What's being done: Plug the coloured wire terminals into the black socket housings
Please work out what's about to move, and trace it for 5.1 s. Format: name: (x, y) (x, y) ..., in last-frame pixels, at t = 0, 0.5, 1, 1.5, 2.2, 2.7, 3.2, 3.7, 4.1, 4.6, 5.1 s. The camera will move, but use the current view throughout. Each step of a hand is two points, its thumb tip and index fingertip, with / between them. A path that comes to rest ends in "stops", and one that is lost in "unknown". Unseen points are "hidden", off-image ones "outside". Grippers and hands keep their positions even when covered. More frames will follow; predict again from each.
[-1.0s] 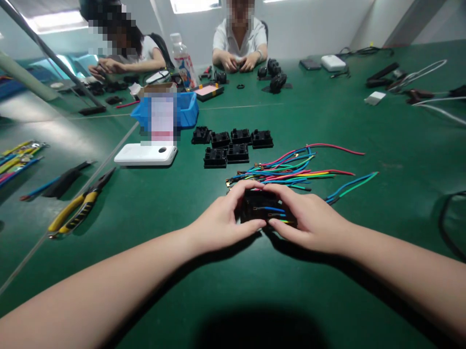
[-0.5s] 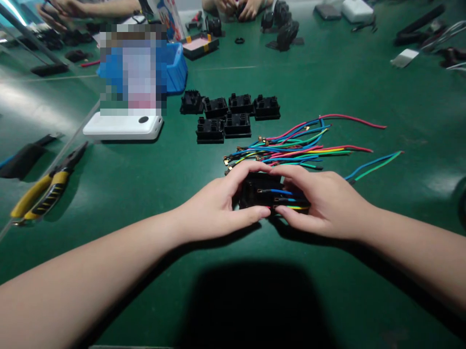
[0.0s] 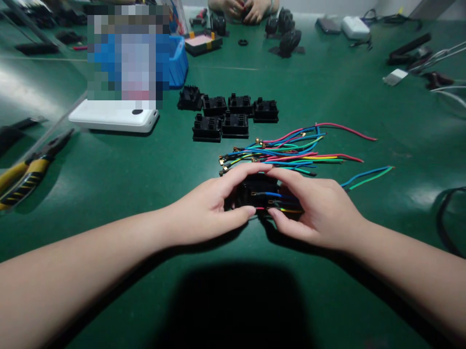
black socket housing with attached coloured wires: (261, 194) (260, 194) (259, 195) (261, 195) (263, 203) (268, 207) (269, 207) (264, 201) (256, 193) stops
left hand: (257, 213)/(274, 169) (258, 210)/(271, 170) (258, 201)/(259, 183) (259, 207)/(262, 180) (253, 223)/(267, 188) (255, 221)/(271, 190) (259, 224)/(274, 187) (257, 220)/(270, 179) (257, 206)/(262, 173) (260, 207)/(262, 171) (256, 195)/(263, 179)
right hand: (272, 209)/(263, 173) (272, 208)/(263, 172) (270, 211)/(260, 181) (277, 204)/(268, 177) (271, 216)/(263, 187) (272, 216)/(261, 188) (274, 218)/(260, 187) (268, 213)/(257, 179) (269, 206)/(261, 172) (265, 202)/(256, 177) (262, 210)/(259, 185)

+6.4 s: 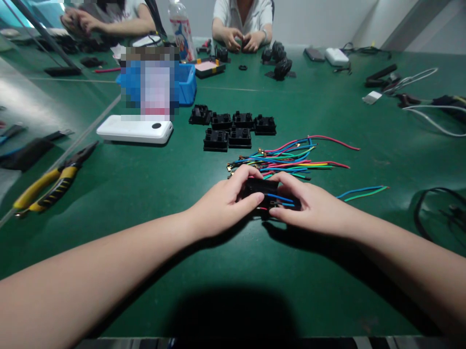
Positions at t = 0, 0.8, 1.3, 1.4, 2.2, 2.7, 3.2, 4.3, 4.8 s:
left hand: (262, 195)/(260, 180) (262, 206)/(265, 181) (263, 208)/(267, 184) (263, 207)/(267, 183) (265, 194)/(262, 184) (266, 207)/(266, 184) (265, 203)/(264, 186) (263, 210)/(266, 185) (262, 199)/(262, 186)

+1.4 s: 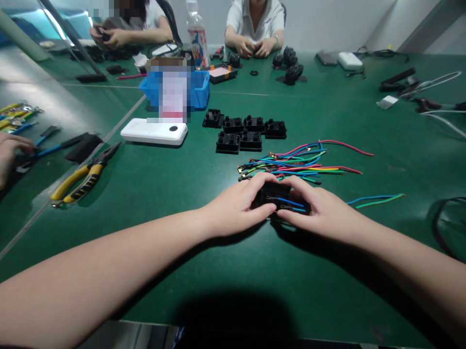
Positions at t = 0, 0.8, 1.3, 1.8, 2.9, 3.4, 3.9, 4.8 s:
black socket housing with attached coloured wires: (277, 198) (274, 195) (275, 195) (274, 196) (275, 197) (274, 195) (274, 197) (261, 171)
left hand: (275, 208)/(279, 185) (277, 195)/(274, 186) (277, 209)/(278, 186) (276, 205)/(275, 188) (275, 211)/(278, 187) (273, 200)/(274, 188) (273, 212)/(279, 187) (258, 165)/(251, 154)
right hand: (279, 213)/(274, 192) (279, 204)/(273, 192) (280, 210)/(271, 188) (278, 211)/(271, 188) (278, 213)/(276, 199) (279, 208)/(278, 198) (280, 211)/(277, 197) (298, 174)/(296, 178)

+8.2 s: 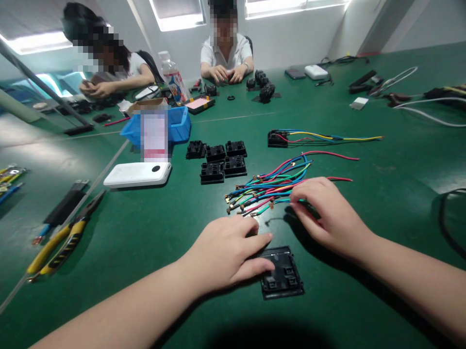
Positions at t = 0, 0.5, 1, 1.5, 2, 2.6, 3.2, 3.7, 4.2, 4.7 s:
black socket housing: (280, 272) (279, 273) (279, 273) (279, 273) (279, 273) (279, 272) (277, 264) (268, 238) stops
short blue wire with brass terminal: (287, 200) (287, 199) (286, 199) (285, 200) (284, 200) (289, 197) (286, 203) (281, 236) (280, 243) (280, 243)
left hand: (273, 265)/(270, 240) (253, 236)/(254, 235) (99, 181)/(99, 174) (47, 198)/(43, 194) outside (289, 291)/(281, 250) (280, 283)/(281, 250) (266, 248)/(268, 234) (263, 247)/(266, 239) (256, 240)/(264, 244)
right hand: (293, 206)/(291, 207) (292, 204)/(292, 205) (292, 207)/(293, 207) (291, 205)/(290, 206) (292, 207)/(291, 209) (295, 203)/(298, 204) (294, 209)/(293, 209) (290, 242)/(289, 244) (293, 254)/(294, 261) (291, 252)/(300, 261)

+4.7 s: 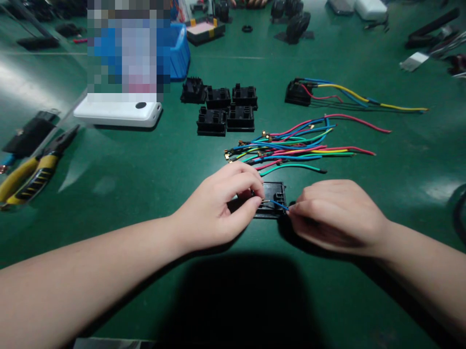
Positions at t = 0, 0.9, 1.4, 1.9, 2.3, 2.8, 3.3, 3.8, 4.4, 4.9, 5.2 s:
short blue wire with brass terminal: (281, 206) (270, 203) hidden hidden hidden hidden hidden hidden hidden (295, 217) (295, 217)
left hand: (256, 198)/(264, 204) (256, 203)/(260, 209) (257, 201)/(260, 207) (256, 197)/(259, 206) (257, 196)/(256, 206) (257, 199)/(254, 209) (253, 202)/(252, 210) (255, 203)/(251, 211) (263, 199)/(253, 208) (258, 203)/(251, 209) (260, 207)/(252, 212)
right hand: (291, 216)/(299, 226) (289, 218)/(273, 210) (289, 219)/(270, 209) (286, 220)/(267, 208) (286, 220)/(266, 207) (287, 221)/(265, 211) (288, 217)/(271, 210) (282, 218)/(274, 217) (287, 220)/(272, 214) (327, 117)/(320, 120) (314, 126)/(318, 116)

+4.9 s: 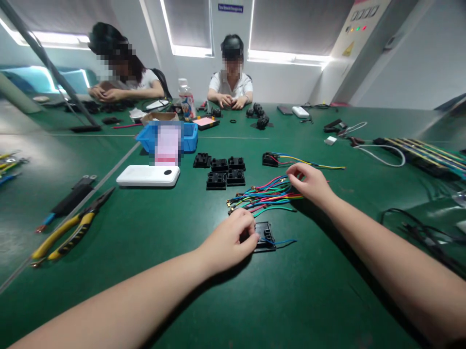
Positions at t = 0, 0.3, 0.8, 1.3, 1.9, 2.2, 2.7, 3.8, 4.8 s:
black socket housing: (261, 237) (262, 239) (264, 239) (266, 239) (267, 241) (266, 242) (259, 247) (265, 248) (264, 250)
short red wire with brass terminal: hidden hidden hidden hidden hidden (296, 171) (258, 232) (268, 242) (270, 245)
left hand: (256, 236)/(253, 241) (258, 239)/(253, 242) (260, 237)/(256, 243) (260, 237)/(256, 243) (262, 241)/(258, 244) (262, 244)/(257, 246) (263, 238)/(261, 236) (194, 190)/(194, 185) (131, 168)/(131, 170)
right hand: (289, 177)/(285, 178) (284, 180)/(285, 174) (281, 178)/(281, 171) (287, 177)/(286, 180) (285, 178)/(285, 179) (293, 171)/(291, 172) (266, 237)/(263, 239) (267, 252)/(259, 242) (267, 255)/(259, 246)

